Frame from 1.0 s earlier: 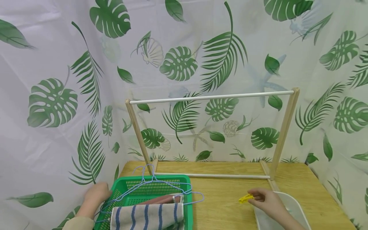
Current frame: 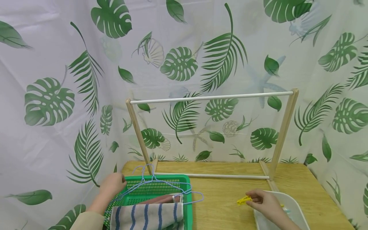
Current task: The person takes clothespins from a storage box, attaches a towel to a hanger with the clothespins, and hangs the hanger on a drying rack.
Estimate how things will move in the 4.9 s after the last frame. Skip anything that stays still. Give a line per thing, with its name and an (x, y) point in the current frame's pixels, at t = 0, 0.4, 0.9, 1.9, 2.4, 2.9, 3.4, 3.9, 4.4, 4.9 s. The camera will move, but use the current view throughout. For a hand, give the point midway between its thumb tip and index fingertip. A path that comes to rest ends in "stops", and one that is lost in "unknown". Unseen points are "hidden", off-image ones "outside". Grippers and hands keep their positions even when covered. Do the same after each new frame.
yellow clothespin: (244, 200) (242, 201) (239, 202) (239, 204) (240, 204) (242, 202) (243, 199) (246, 196) (249, 192) (249, 186)
blue wire hanger: (154, 188) (154, 188) (154, 187) (151, 187) (151, 185) (151, 184) (150, 180) (153, 173) (158, 164) (158, 155)
blue-striped towel: (147, 217) (147, 217) (147, 217) (147, 217) (147, 217) (148, 217) (148, 215) (150, 211) (151, 206) (152, 201)
left hand: (136, 179) (141, 179) (142, 182) (140, 184) (143, 181) (143, 178) (142, 175) (144, 167) (147, 160) (146, 151)
right hand: (246, 191) (244, 192) (241, 192) (241, 194) (242, 194) (243, 193) (246, 190) (248, 187) (250, 182) (251, 176)

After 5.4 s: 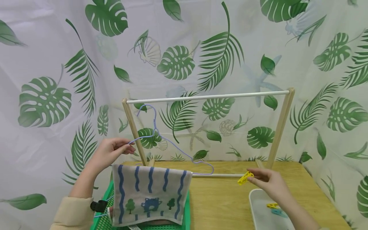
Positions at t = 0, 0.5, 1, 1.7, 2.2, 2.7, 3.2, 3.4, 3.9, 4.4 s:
yellow clothespin: (246, 178) (247, 171) (243, 163) (240, 159) (243, 156) (245, 151) (248, 153) (249, 154) (247, 156) (247, 158)
blue wire hanger: (156, 146) (156, 134) (164, 126) (183, 125) (189, 127) (195, 126) (195, 129) (195, 129) (196, 131) (199, 132)
blue-striped towel: (150, 195) (153, 184) (167, 175) (183, 179) (190, 180) (194, 180) stops
left hand: (142, 143) (142, 132) (150, 126) (165, 127) (172, 130) (176, 129) (177, 131) (177, 131) (178, 132) (180, 134)
right hand: (247, 168) (247, 163) (246, 155) (243, 154) (246, 151) (249, 147) (253, 150) (253, 151) (252, 154) (250, 156)

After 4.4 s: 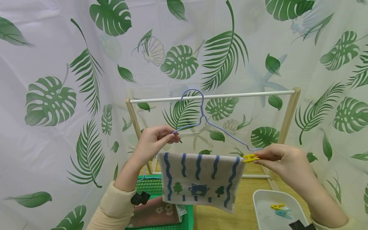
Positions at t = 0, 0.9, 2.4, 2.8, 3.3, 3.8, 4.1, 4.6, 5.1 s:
yellow clothespin: (251, 158) (247, 158) (247, 159) (247, 160) (247, 160) (246, 161) (243, 160) (237, 159) (228, 158)
blue wire hanger: (203, 132) (203, 133) (203, 135) (204, 134) (203, 135) (201, 134) (198, 135) (192, 135) (181, 135)
blue-striped towel: (199, 181) (200, 180) (202, 183) (202, 183) (201, 183) (200, 184) (198, 183) (192, 183) (184, 183)
left hand: (183, 134) (183, 135) (184, 136) (185, 136) (184, 136) (183, 136) (180, 135) (175, 135) (166, 136)
right hand: (255, 156) (248, 155) (251, 154) (250, 154) (252, 155) (254, 154) (256, 154) (261, 154) (265, 156)

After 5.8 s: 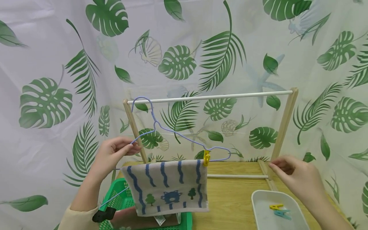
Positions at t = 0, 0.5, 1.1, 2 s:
yellow clothespin: (206, 158) (191, 166) (180, 186) (181, 194)
blue wire hanger: (159, 140) (143, 151) (136, 168) (138, 179)
blue-striped towel: (168, 188) (156, 195) (141, 210) (142, 216)
left hand: (146, 143) (130, 152) (122, 165) (128, 175)
right hand: (268, 161) (269, 169) (270, 177) (273, 189)

